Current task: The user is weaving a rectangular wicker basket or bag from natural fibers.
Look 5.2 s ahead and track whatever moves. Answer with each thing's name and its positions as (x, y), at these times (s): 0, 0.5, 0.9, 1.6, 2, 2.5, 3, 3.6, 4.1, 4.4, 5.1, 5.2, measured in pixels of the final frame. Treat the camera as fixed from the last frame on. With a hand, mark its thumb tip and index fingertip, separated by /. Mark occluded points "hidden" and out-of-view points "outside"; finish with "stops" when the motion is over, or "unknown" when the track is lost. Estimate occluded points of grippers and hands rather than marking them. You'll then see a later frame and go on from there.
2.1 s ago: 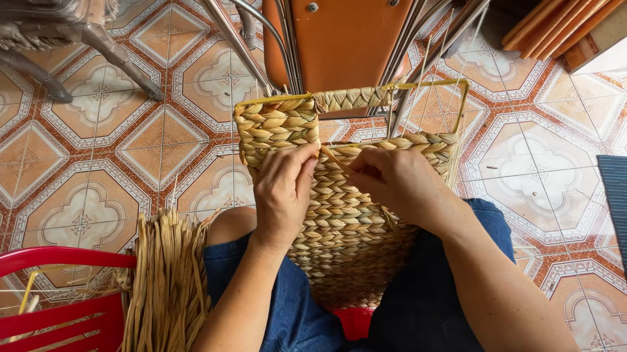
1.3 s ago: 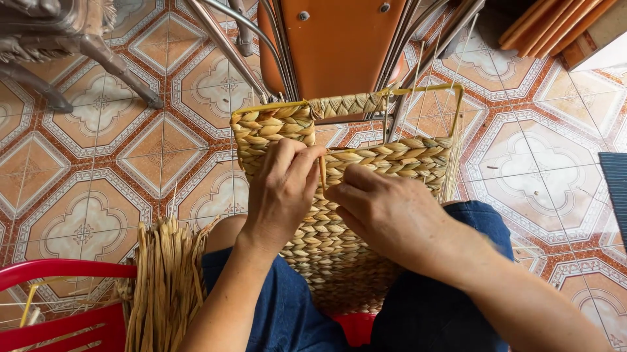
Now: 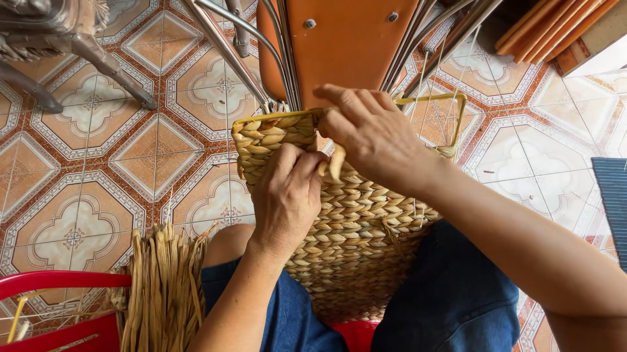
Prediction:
woven rectangular basket: (345, 213) (343, 196) (346, 186) (348, 173) (352, 172) (354, 183) (353, 185) (353, 191) (351, 190) (353, 194) (349, 200) (349, 201)
dried fiber strand: (336, 163) (366, 159) (357, 156) (353, 154) (356, 157) (357, 158) (361, 163) (344, 155) (334, 142) (336, 140) stops
left hand: (323, 163)/(321, 158) (322, 166)/(321, 156) (322, 163)/(321, 153) (320, 162)/(311, 150) (323, 160)/(316, 149) (326, 179)/(322, 165) (325, 181)/(317, 164) (331, 178)/(321, 178) (325, 160)/(310, 156) (324, 160)/(314, 157) (323, 159)/(318, 153) (323, 159)/(313, 159)
right hand: (346, 142)/(329, 121) (402, 137)/(387, 121) (387, 131)/(376, 130) (334, 134)/(330, 139) (329, 146)/(324, 151) (328, 149)/(323, 154) (328, 155)/(321, 156) (340, 154)/(325, 148) (471, 30)/(469, 40) (380, 182)/(368, 165) (337, 172)/(338, 157) (342, 175)/(340, 159)

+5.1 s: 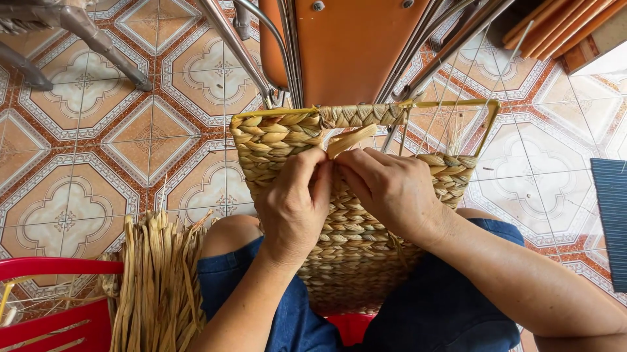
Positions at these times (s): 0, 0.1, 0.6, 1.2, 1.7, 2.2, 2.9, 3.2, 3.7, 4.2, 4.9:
woven rectangular basket: (353, 205) (352, 206) (353, 204) (355, 203) (356, 203) (353, 206) (353, 209) (355, 210) (356, 194) (358, 184) (359, 195)
dried fiber strand: (347, 143) (344, 141) (332, 218) (358, 249) (380, 241) (263, 236) (302, 256) (440, 227) (370, 63) (328, 128) (353, 87)
left hand: (326, 160)/(321, 154) (326, 160)/(315, 160) (326, 158)/(322, 154) (328, 172)/(333, 158) (335, 174)/(337, 160) (326, 165)/(320, 158) (327, 169)/(323, 161) (332, 156)/(320, 151) (336, 156)/(334, 142) (298, 153)/(286, 149) (327, 173)/(326, 167)
right hand: (341, 174)/(343, 158) (346, 177)/(344, 160) (348, 279)/(345, 270) (441, 347)/(408, 348) (435, 328)/(446, 317) (366, 199)/(338, 171) (352, 226)/(346, 169) (553, 48)/(551, 60) (356, 149)/(326, 133) (337, 103)/(329, 111) (356, 113)/(345, 97)

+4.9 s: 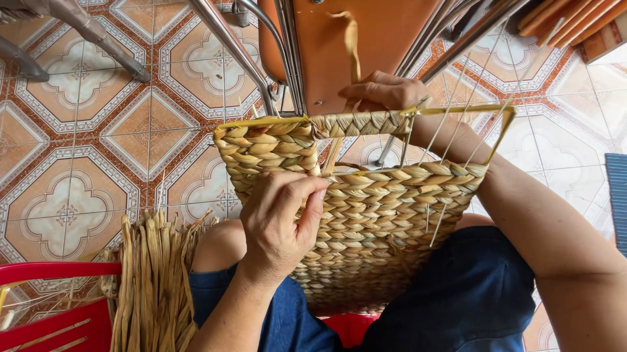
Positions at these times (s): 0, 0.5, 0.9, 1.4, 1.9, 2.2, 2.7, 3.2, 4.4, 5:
woven rectangular basket: (355, 211) (353, 213) (351, 207) (352, 207) (351, 207) (350, 206) (352, 215) (352, 224) (343, 235) (347, 225)
dried fiber strand: (353, 88) (355, 138) (347, 141) (345, 141) (341, 143) (339, 145) (344, 164) (342, 157) (392, 178) (321, 75)
left hand: (321, 186)/(319, 181) (326, 190)/(338, 177) (327, 190)/(339, 174) (328, 191)/(340, 174) (330, 194)/(342, 177) (335, 191)/(333, 178) (346, 211)/(332, 183) (326, 185)/(329, 170) (342, 188)/(330, 183) (332, 165)/(323, 164)
right hand: (355, 116)/(344, 99) (377, 93)/(362, 102) (352, 151)/(347, 152) (346, 168)/(328, 151) (342, 167)/(332, 154) (341, 168)/(324, 154) (366, 110)/(357, 108) (365, 225)/(355, 180) (512, 185)/(505, 171) (369, 149)/(343, 138)

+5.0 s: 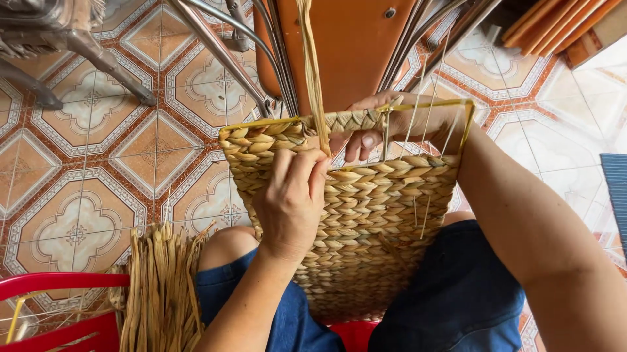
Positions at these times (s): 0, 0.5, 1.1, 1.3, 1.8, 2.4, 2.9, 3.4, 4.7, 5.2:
woven rectangular basket: (343, 213) (353, 193) (352, 195) (352, 198) (354, 202) (347, 201) (348, 200) (352, 199) (346, 206) (344, 218)
dried fiber strand: (313, 78) (335, 84) (328, 120) (340, 119) (358, 108) (356, 126) (352, 141) (350, 148) (341, 148) (360, 211)
left hand: (327, 159)/(319, 158) (338, 169)/(324, 155) (333, 171)/(318, 165) (324, 175)/(316, 171) (322, 177)/(319, 171) (322, 181)/(335, 170) (328, 183)/(339, 170) (331, 187)/(342, 172) (317, 176)/(331, 152) (313, 180)/(332, 162)
right hand: (361, 144)/(338, 137) (337, 149)/(327, 147) (331, 111)/(328, 102) (345, 112)/(342, 96) (355, 124)/(342, 87) (372, 91)/(368, 100) (359, 141)/(346, 142) (343, 168)/(333, 166) (458, 139)/(443, 132) (377, 272)/(382, 261)

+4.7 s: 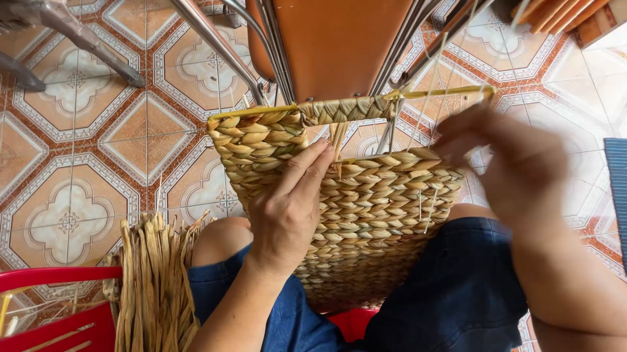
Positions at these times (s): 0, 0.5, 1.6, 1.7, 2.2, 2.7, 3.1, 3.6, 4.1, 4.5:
woven rectangular basket: (343, 203) (341, 216) (342, 216) (344, 214) (346, 209) (344, 213) (343, 207) (345, 197) stops
dried fiber strand: (338, 142) (359, 211) (381, 105) (381, 111) (352, 139) (352, 104) (343, 137) (347, 135) (351, 140) (349, 146)
left hand: (313, 171)/(328, 147) (309, 176)/(329, 157) (333, 174)/(340, 156) (335, 170)/(343, 156) (337, 163)/(336, 146) (340, 159)/(329, 147) (316, 169)/(320, 153) (329, 178)/(337, 164) (326, 187)/(341, 171) (329, 189)/(342, 175)
right hand: (463, 133)/(447, 126) (377, 275)/(382, 264) outside/(483, 15) (420, 52)/(412, 80) (354, 121)/(350, 126) (364, 92)/(359, 98) (359, 98)/(358, 95) (355, 111)/(346, 115) (352, 135)/(343, 131) (342, 151)/(331, 147)

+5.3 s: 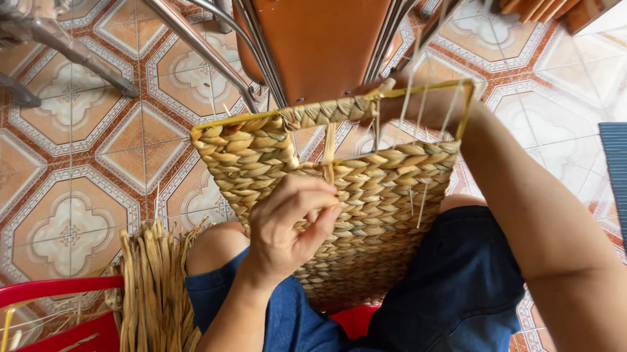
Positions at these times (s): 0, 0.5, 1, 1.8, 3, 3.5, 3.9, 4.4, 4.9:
woven rectangular basket: (333, 201) (335, 219) (332, 219) (337, 211) (331, 210) (332, 204) (334, 200) stops
dried fiber strand: (329, 156) (331, 153) (399, 197) (375, 109) (350, 136) (346, 142) (345, 143) (348, 142) (354, 144)
left hand: (339, 205)/(333, 203) (302, 181)/(322, 157) (306, 180)/(326, 160) (334, 167)/(352, 157) (344, 153)/(344, 164) (352, 168)/(344, 165) (353, 166)/(335, 154) (353, 165)/(335, 155) (342, 169)/(341, 155)
right hand: (367, 118)/(351, 110) (326, 200)/(325, 179) (507, 238)/(503, 237) (404, 89)/(391, 87) (369, 108)/(376, 105) (367, 112)/(359, 128) (361, 117)/(350, 113) (350, 153)/(339, 143) (357, 156)/(345, 146)

